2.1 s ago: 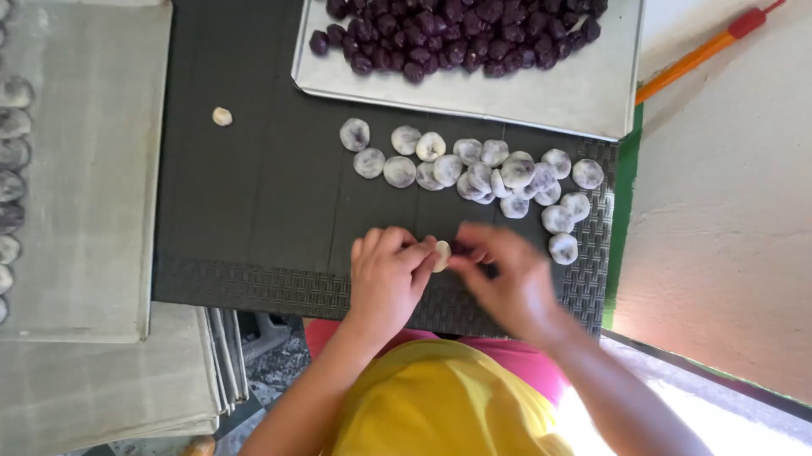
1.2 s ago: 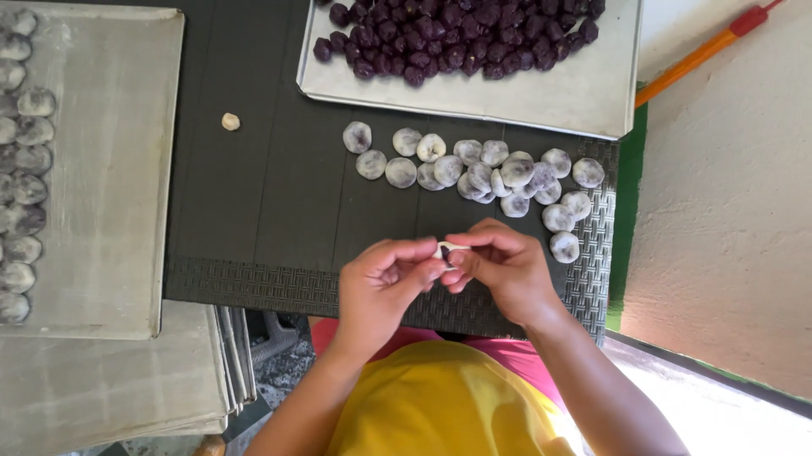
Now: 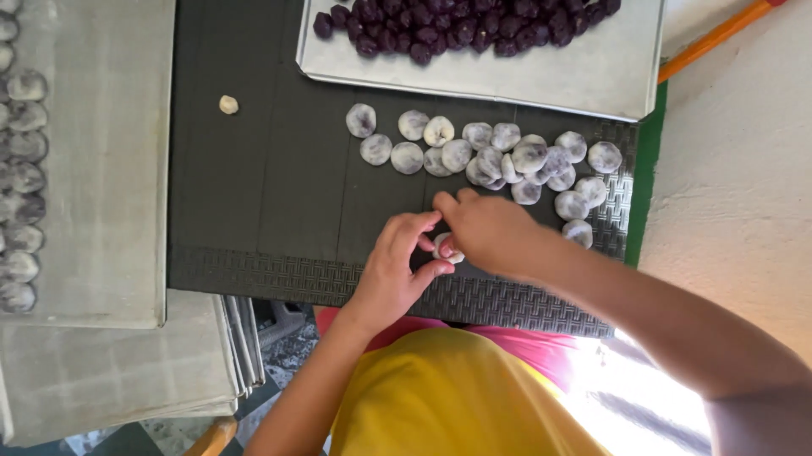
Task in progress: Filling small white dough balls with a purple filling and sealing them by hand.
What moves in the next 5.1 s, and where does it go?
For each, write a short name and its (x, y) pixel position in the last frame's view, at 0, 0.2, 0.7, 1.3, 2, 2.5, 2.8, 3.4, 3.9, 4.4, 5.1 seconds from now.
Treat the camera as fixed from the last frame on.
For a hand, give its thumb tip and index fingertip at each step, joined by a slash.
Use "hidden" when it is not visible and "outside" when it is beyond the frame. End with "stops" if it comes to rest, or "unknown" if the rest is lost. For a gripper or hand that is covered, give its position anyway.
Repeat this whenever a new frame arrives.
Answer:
small white dough ball: (448, 248) (447, 250) (438, 226) (411, 138) stops
small white dough ball: (228, 105) (228, 105) hidden hidden (431, 243) (434, 243) (433, 238) (452, 231) (434, 237) stops
purple filling ball: hidden hidden hidden hidden hidden (447, 233) (429, 238) hidden hidden hidden hidden
left hand: (453, 266)/(439, 215) (449, 275)/(438, 216) (248, 112)/(239, 93) (432, 264)/(427, 216) (447, 294)/(441, 239) (432, 239)/(431, 234) (435, 253)/(433, 236) (454, 249)/(441, 225) (433, 250)/(439, 250) (430, 243)/(416, 211) (399, 239)/(411, 214)
right hand: (447, 252)/(448, 215) (445, 260)/(450, 213) (444, 239)/(435, 219) (428, 243)/(432, 232) (447, 25)/outside (437, 241)/(449, 238) (430, 244)/(428, 199) (460, 230)/(456, 218) (456, 233)/(444, 221) (444, 253)/(446, 230) (433, 251)/(433, 207)

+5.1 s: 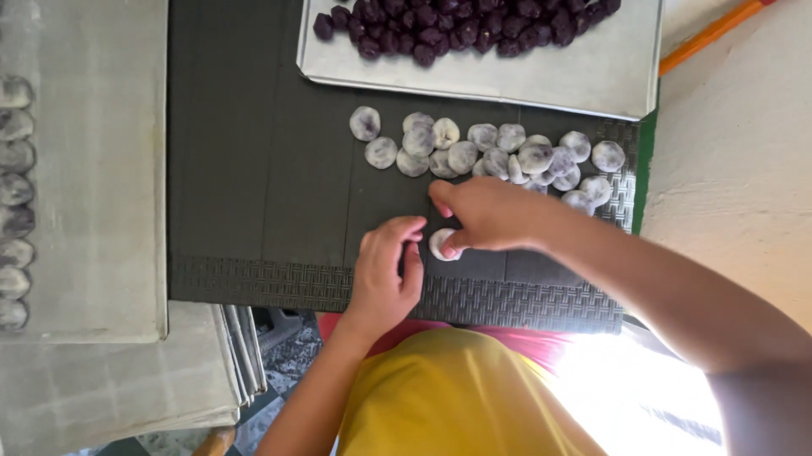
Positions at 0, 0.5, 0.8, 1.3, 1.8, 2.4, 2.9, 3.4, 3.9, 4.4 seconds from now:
metal tray of filled dough balls: (81, 165) (81, 165) (25, 177) (199, 224) (201, 205) (190, 207) stops
small white dough ball: (419, 141) (419, 141) (419, 141) (419, 141) (419, 141) (420, 142) (443, 115) (370, 236) (312, 304) (309, 305)
small white dough ball: (445, 244) (444, 248) (449, 251) (463, 249) (460, 207) (431, 122) (417, 162) (401, 209) (375, 233) (348, 256)
filled dough ball: (365, 123) (365, 123) (365, 123) (365, 123) (365, 123) (365, 123) (355, 112) (289, 232) (296, 263) (303, 293)
filled dough ball: (381, 152) (381, 152) (381, 152) (381, 152) (381, 152) (381, 152) (381, 152) (316, 243) (280, 325) hidden
left hand: (412, 244)/(425, 219) (131, 351)/(107, 367) (104, 309)/(114, 331) (232, 371)/(245, 343) (179, 396)/(219, 347) (355, 107)/(332, 111) (370, 120)/(368, 117) (326, 248)/(319, 224) (290, 324)/(277, 309) (307, 301)/(298, 272)
right hand: (445, 254)/(443, 210) (440, 246)/(438, 227) (450, 252)/(451, 244) (467, 252)/(459, 220) (461, 211)/(443, 198) (419, 139)/(416, 124) (449, 116)/(438, 102) (374, 247)/(355, 206) (311, 306)/(301, 293) (343, 276)/(312, 245)

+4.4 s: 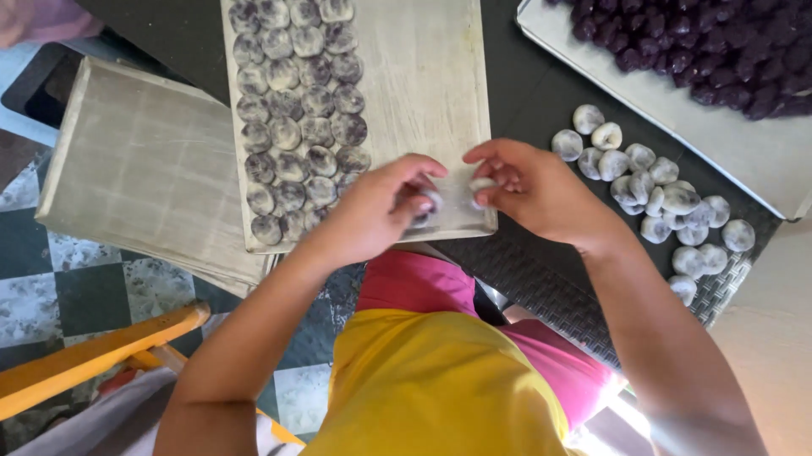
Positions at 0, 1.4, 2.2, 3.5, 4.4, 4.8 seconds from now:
small white dough ball: (482, 190) hidden (473, 209) stops
filled dough ball: (429, 199) hidden (443, 212) stops
filled dough ball: (567, 144) (572, 148) hidden hidden (442, 183) (442, 183)
filled dough ball: (587, 119) (583, 115) hidden (463, 143) (471, 179) (471, 179)
filled dough ball: (608, 136) hidden (569, 126) hidden (381, 188) (381, 188)
left hand: (432, 207)/(444, 176) (573, 153)/(568, 136) (572, 149)/(581, 129) (400, 158)/(408, 136) (451, 281)/(450, 217) (432, 245)/(405, 179)
right hand: (477, 201)/(466, 161) (585, 121)/(599, 91) (620, 169)/(618, 147) (464, 146)/(447, 123) (454, 281)/(467, 206) (418, 258)/(425, 184)

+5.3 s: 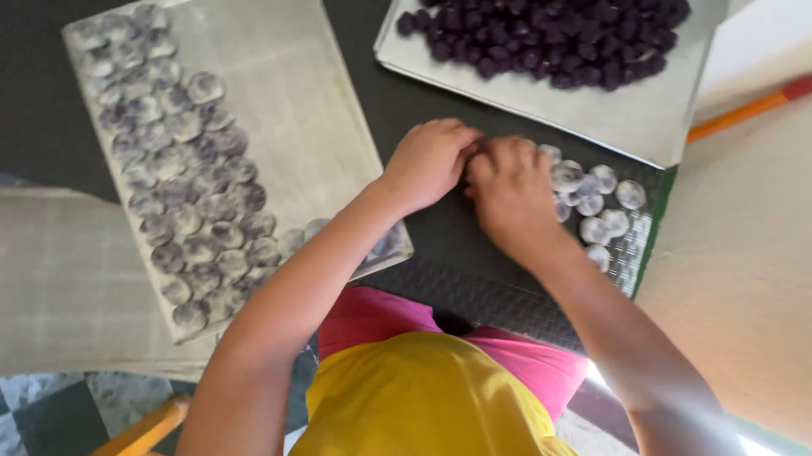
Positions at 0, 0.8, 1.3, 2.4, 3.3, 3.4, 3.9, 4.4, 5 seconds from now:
left hand: (473, 151)/(477, 144) (567, 159)/(544, 146) (367, 169)/(366, 145) (341, 198)/(337, 182) (379, 181)/(386, 172) (464, 187)/(465, 182) (540, 195)/(541, 182) (524, 181)/(526, 163) (510, 194)/(524, 181)
right hand: (468, 195)/(480, 170) (596, 170)/(599, 169) (511, 174)/(509, 157) (363, 193)/(357, 172) (525, 171)/(509, 150) (556, 185)/(543, 162) (567, 208)/(567, 186) (557, 184)/(552, 170) (589, 204)/(595, 178)

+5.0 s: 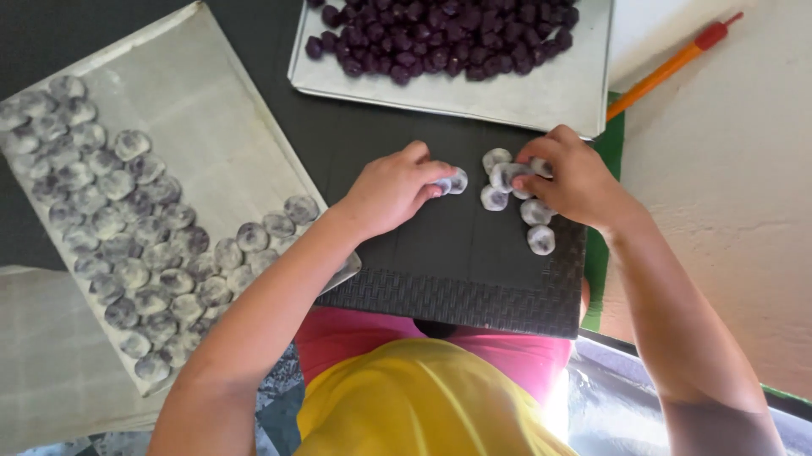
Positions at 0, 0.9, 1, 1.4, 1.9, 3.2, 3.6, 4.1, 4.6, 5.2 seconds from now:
filled dough ball: (558, 172) (558, 172) (558, 172) (558, 172) (558, 172) (558, 172) (558, 172) (558, 172) (569, 173) (582, 173)
left hand: (437, 191)/(448, 176) (208, 234)/(208, 221) (208, 234)/(201, 212) (227, 203)/(220, 166) (263, 195)/(260, 184) (44, 337)/(95, 323) (151, 272)/(80, 256) (273, 240)/(233, 195) (461, 191)/(450, 175) (499, 175)/(490, 149)
right hand: (520, 186)/(520, 159) (233, 220)/(227, 202) (233, 221)/(226, 204) (263, 173)/(248, 153) (281, 192)/(270, 180) (260, 257)/(248, 186) (226, 308)/(189, 224) (367, 185)/(338, 168) (498, 189)/(515, 172) (559, 177)/(571, 164)

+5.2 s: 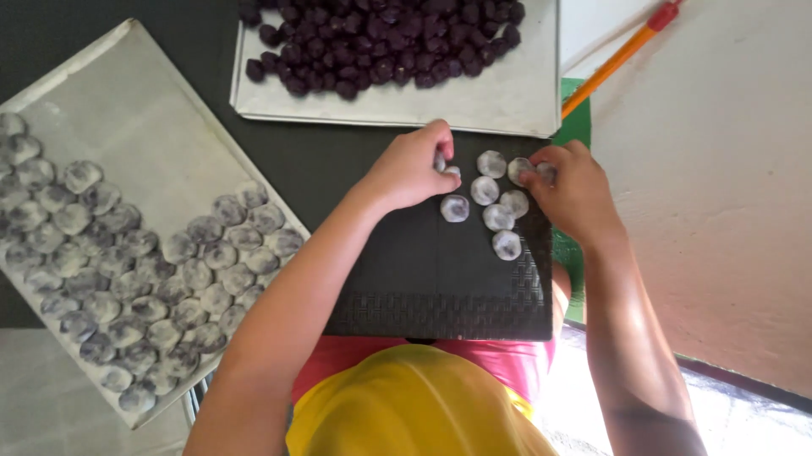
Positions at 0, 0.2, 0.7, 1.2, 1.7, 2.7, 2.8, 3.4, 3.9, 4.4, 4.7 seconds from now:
filled dough ball: (544, 174) (519, 167) (167, 210) (158, 212) hidden hidden hidden hidden hidden hidden hidden
filled dough ball: (454, 208) (454, 208) (454, 208) (454, 208) (454, 208) (454, 208) (457, 206) (482, 184) (114, 172) (155, 163) (179, 158)
filled dough ball: (492, 163) hidden hidden hidden hidden (486, 163) (489, 162) (538, 200) (280, 137) (219, 144) (194, 147)
filled dough ball: (514, 203) (514, 203) (514, 203) (514, 203) (514, 203) (514, 203) (514, 203) (512, 205) (282, 154) (183, 183) hidden
left hand: (458, 184)/(447, 158) (287, 188)/(292, 171) (165, 221)/(161, 206) (138, 192)/(129, 178) (211, 185)/(192, 173) (428, 216)/(426, 188) (463, 209)/(452, 182) (496, 205)/(486, 188) (139, 181)/(126, 159) (153, 198)/(129, 176) (182, 154)/(171, 142)
right hand: (522, 178)/(534, 164) (495, 172)/(506, 151) (170, 215)/(155, 193) (189, 166)/(166, 153) (225, 176)/(209, 153) (494, 152)/(487, 146) (497, 159)/(491, 144) (521, 218)/(518, 193) (275, 163)/(258, 142) (170, 190)/(158, 169) (210, 155)/(194, 132)

